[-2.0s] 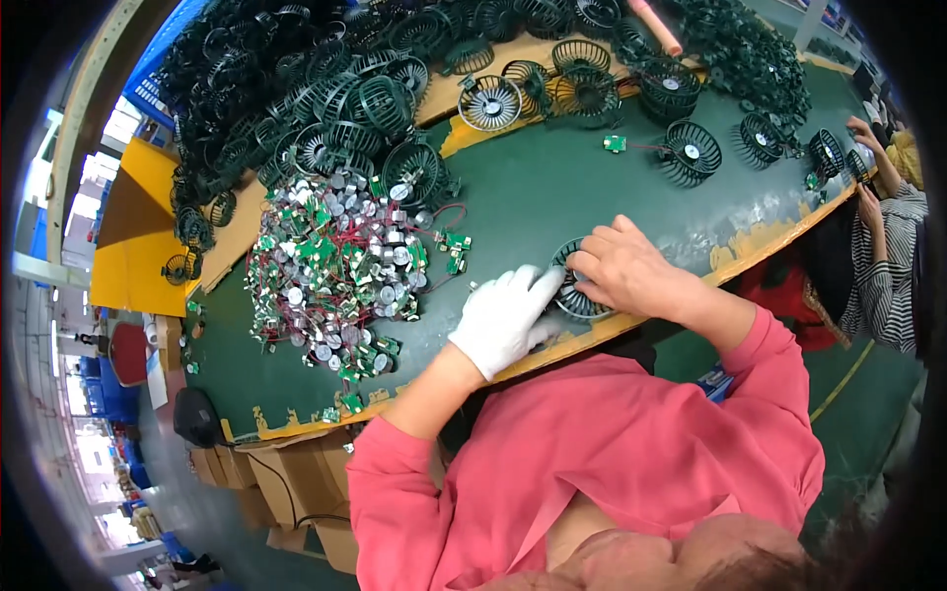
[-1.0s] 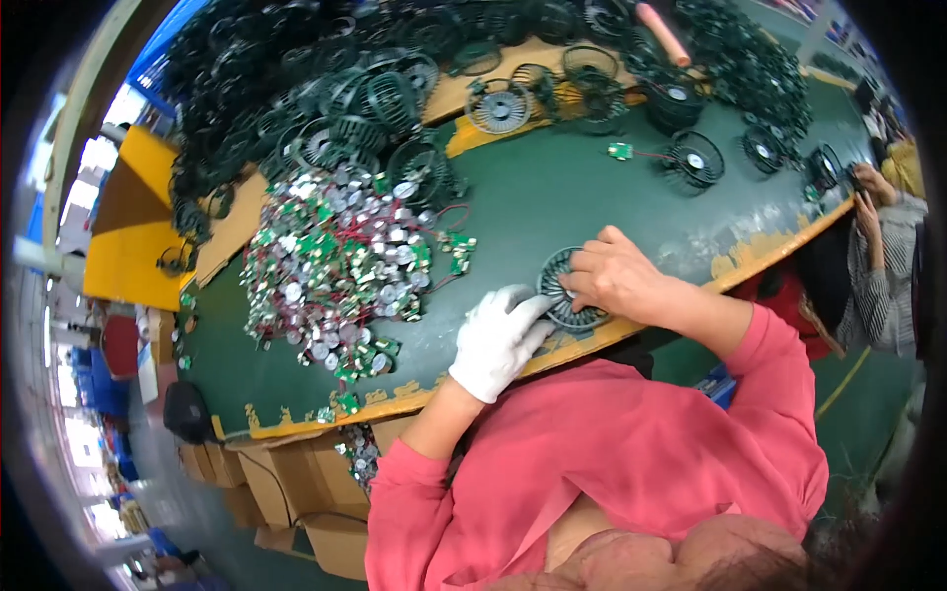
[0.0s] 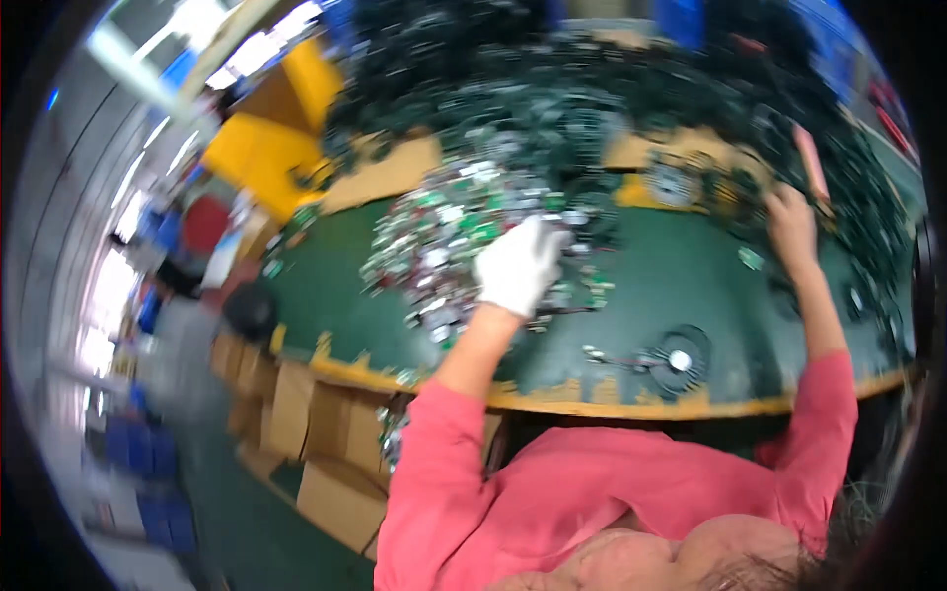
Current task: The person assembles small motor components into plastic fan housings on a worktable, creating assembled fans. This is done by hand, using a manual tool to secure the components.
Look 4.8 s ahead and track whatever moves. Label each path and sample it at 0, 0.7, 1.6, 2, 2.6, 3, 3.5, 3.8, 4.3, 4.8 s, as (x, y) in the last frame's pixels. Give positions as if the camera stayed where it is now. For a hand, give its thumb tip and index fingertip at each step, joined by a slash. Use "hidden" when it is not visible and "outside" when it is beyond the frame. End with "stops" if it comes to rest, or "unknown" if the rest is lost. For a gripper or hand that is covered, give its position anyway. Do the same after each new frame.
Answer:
dark green fan housing: (744, 207) (720, 254) (707, 352) (709, 360) (689, 360) stops
dark green fan housing: (670, 185) (670, 185) (670, 185) (670, 185) (670, 185) (670, 185) (670, 185) (670, 185) (670, 185) (745, 214)
small motor with wired circuit board: (570, 219) (566, 312) (665, 380) (695, 361) (688, 362) (684, 362) (680, 362) (682, 362) (694, 361) (694, 361)
left hand: (553, 240)/(542, 237) (538, 318)/(549, 322) (642, 387)/(644, 381) (656, 388)/(664, 363) (639, 377)/(653, 352) (638, 377)/(651, 353) (607, 456)/(637, 445) (568, 469)/(594, 465) (490, 450)/(511, 458) (499, 330)/(510, 328)
right hand: (770, 210)/(765, 198) (729, 292)/(736, 280) (659, 389)/(656, 363) (672, 371)/(673, 348) (668, 370)/(678, 359) (660, 375)/(673, 364) (660, 377)/(679, 364) (660, 375)/(678, 363) (680, 346)/(685, 322) (754, 226)/(748, 206)

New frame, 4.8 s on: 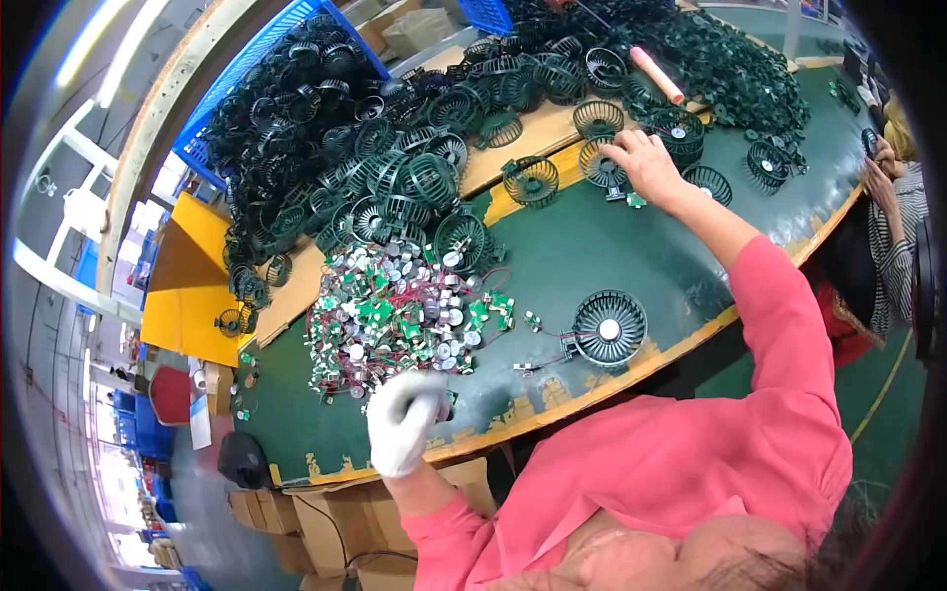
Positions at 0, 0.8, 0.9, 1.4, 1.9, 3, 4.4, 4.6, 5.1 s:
dark green fan housing: hidden hidden hidden hidden hidden hidden (613, 325) (667, 256) (698, 168)
dark green fan housing: (608, 328) (608, 328) (608, 328) (608, 328) hidden hidden (617, 319) (670, 252) (700, 165)
dark green fan housing: (604, 163) (580, 152) (576, 147) (591, 299) (598, 319) (600, 326) (621, 313) (675, 248) (705, 160)
small motor with wired circuit board: hidden hidden (350, 251) (427, 348) (564, 386) (596, 330) (625, 311) (680, 246) (708, 158)
left hand: (413, 396)/(422, 390) (418, 263)/(412, 264) (351, 258)/(352, 255) (428, 351)/(428, 348) (545, 412)/(547, 408) (575, 361)/(576, 328) (594, 365)/(561, 302) (583, 361)/(546, 307) (577, 357)/(572, 331)
right hand: (620, 168)/(605, 153) (607, 157)/(607, 156) (607, 168)/(603, 161) (612, 351)/(603, 333) (574, 404)/(563, 366) (604, 341)/(604, 322) (622, 362)/(643, 270) (665, 303)/(697, 215) (696, 200)/(729, 149)

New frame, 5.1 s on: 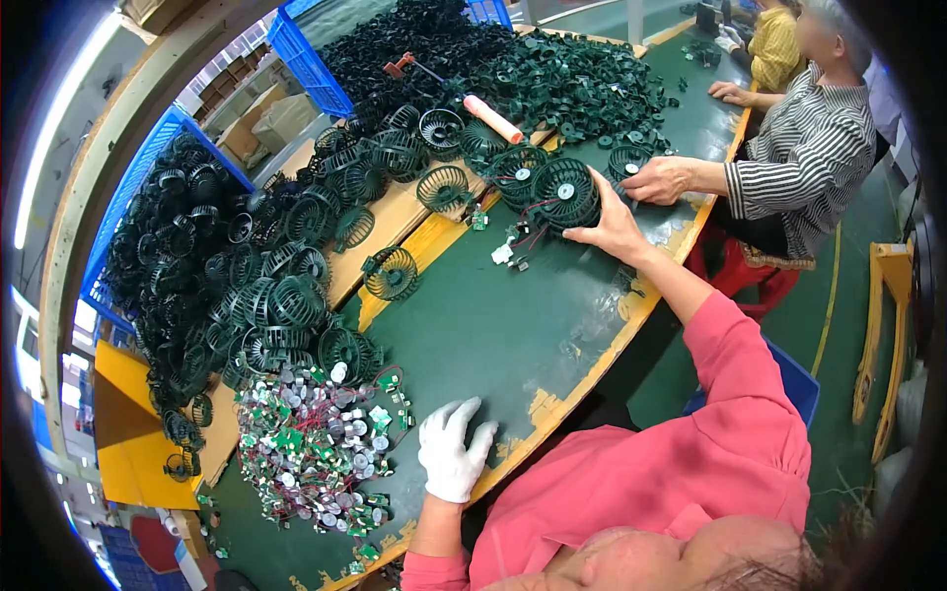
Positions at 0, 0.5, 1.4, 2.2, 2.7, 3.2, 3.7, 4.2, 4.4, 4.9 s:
dark green fan housing: (565, 191) (597, 127) stops
dark green fan housing with motor: (562, 211) (595, 148) hidden hidden hidden hidden hidden hidden hidden hidden
dark green fan housing: (391, 273) (391, 273) (391, 273) (467, 348) (482, 362) (491, 345) (505, 317) (497, 348) (508, 342) (511, 397)
small motor with wired circuit board: (565, 191) (598, 126) stops
tangled bunch of wired motors: hidden hidden hidden hidden (281, 425) (343, 382) (451, 319) (428, 356) stops
left hand: (489, 426)/(475, 404) (488, 424)/(476, 404) (425, 423)/(413, 405) (297, 423)/(292, 418) (239, 423)/(239, 422) (163, 315)/(164, 304) (323, 311)/(323, 314) (222, 313)/(222, 312) (264, 407)/(260, 408) (233, 437)/(219, 438)
right hand: (568, 232)/(591, 167) (612, 158)/(632, 136) (456, 304)/(438, 282) (498, 363)/(488, 340) (510, 388)/(502, 365) (508, 375)/(513, 349) (516, 351)/(527, 333) (526, 359)/(534, 338) (530, 325)/(537, 325) (547, 357)/(552, 360)

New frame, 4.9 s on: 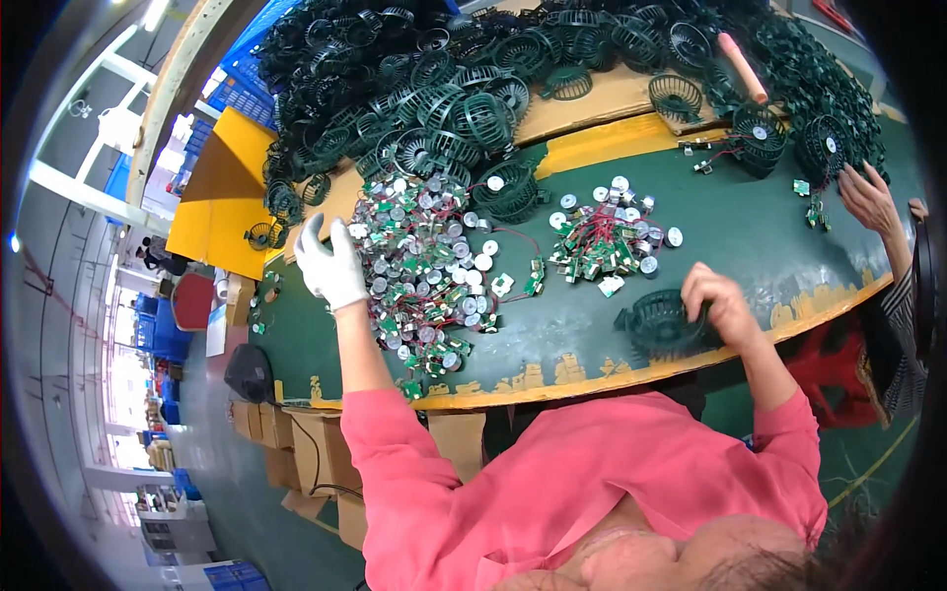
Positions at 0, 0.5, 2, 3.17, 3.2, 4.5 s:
dark green fan housing: (664, 325) (642, 335) (642, 333) (634, 346) (633, 344) (646, 352)
small motor with wired circuit board: hidden (483, 223) (640, 331) hidden hidden (647, 353)
left hand: (343, 222)/(327, 218) (494, 235)/(483, 228) (624, 372)/(621, 330) (603, 383)/(606, 354) (604, 383)/(606, 354) (607, 394)/(605, 370)
right hand: (706, 310)/(699, 316) (662, 331)/(660, 294) (646, 342)/(640, 320) (637, 375)/(626, 345) (636, 373)/(624, 340) (654, 394)/(635, 357)

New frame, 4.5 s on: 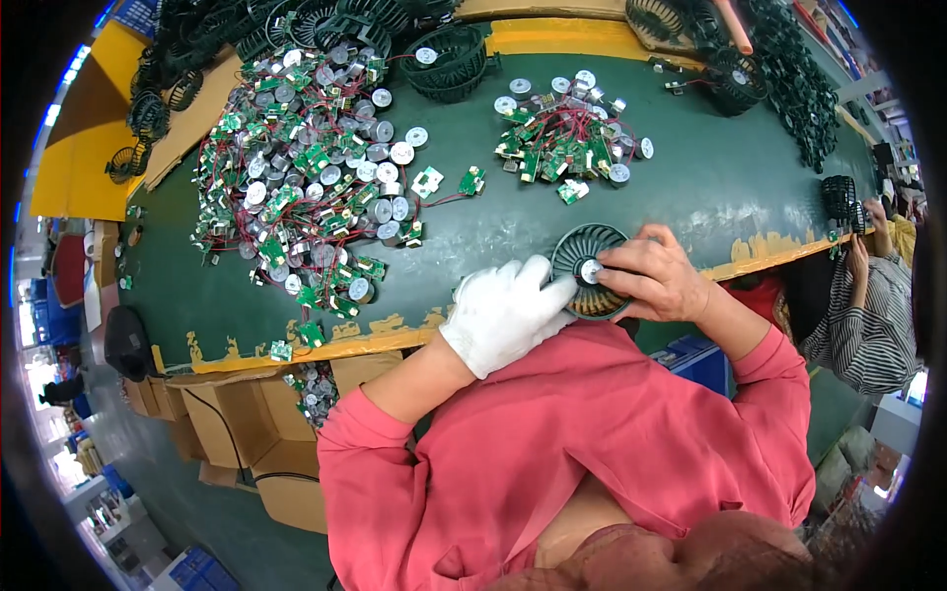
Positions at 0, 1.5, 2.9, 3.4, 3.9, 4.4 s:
dark green fan housing: (593, 270) (560, 279) hidden hidden hidden hidden
dark green fan housing: (656, 18) (650, 15) (595, 266) (600, 272) (611, 262) (598, 269)
small motor with wired circuit board: (590, 270) (560, 279) hidden hidden hidden hidden
small motor with wired circuit board: (426, 56) (420, 56) (175, 50) outside (578, 314) (592, 271)
left hand: (565, 320)/(562, 291) (423, 79)/(414, 74) (211, 23)/outside unknown
right hand: (614, 320)/(600, 277) (645, 39)/(646, 30) (580, 330)/(583, 299) (594, 316)/(605, 275) (573, 374)/(573, 283) (600, 278)/(599, 255)

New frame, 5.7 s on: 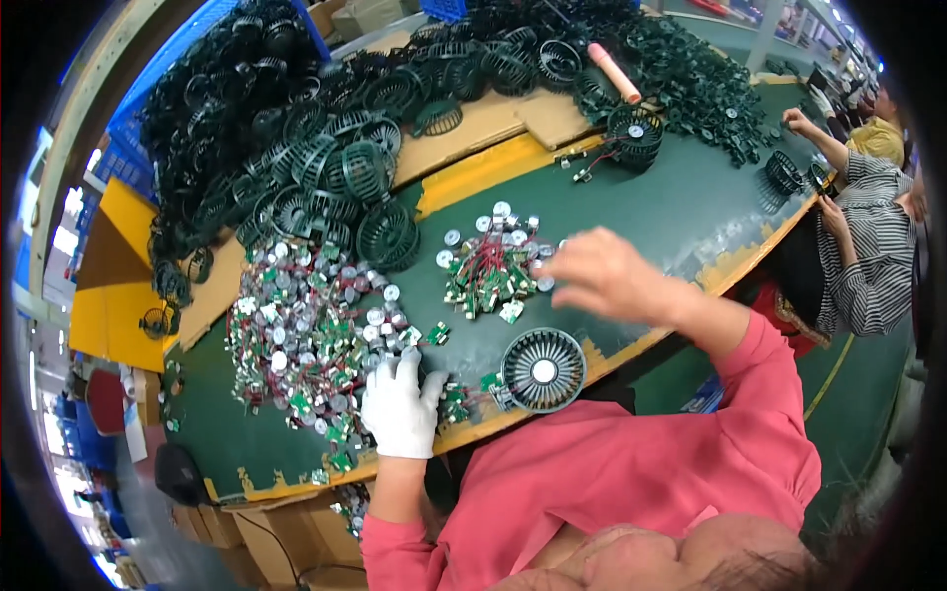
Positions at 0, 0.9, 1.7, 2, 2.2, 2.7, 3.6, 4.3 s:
dark green fan housing: (543, 369) (543, 369) (543, 369) (543, 369) hidden hidden hidden (697, 210)
dark green fan housing: (596, 98) (595, 58) (625, 278) (557, 344) (542, 366) (538, 363) (544, 367) (700, 202)
small motor with wired circuit board: (407, 359) (348, 355) (427, 411) (459, 416) (474, 411) (513, 394) (542, 368) hidden
left hand: (432, 376)/(415, 357) (343, 361)/(339, 352) (414, 414)/(413, 386) (447, 421)/(442, 390) (466, 419)/(462, 386) (531, 415)/(503, 359) (515, 409)/(517, 380) (421, 321)/(420, 299)
right hand: (559, 302)/(543, 273) (582, 77)/(597, 36) (638, 301)/(644, 288) (587, 397)/(584, 379) (578, 411)/(569, 389) (537, 416)/(520, 389) (559, 390)/(535, 366) (680, 239)/(680, 193)

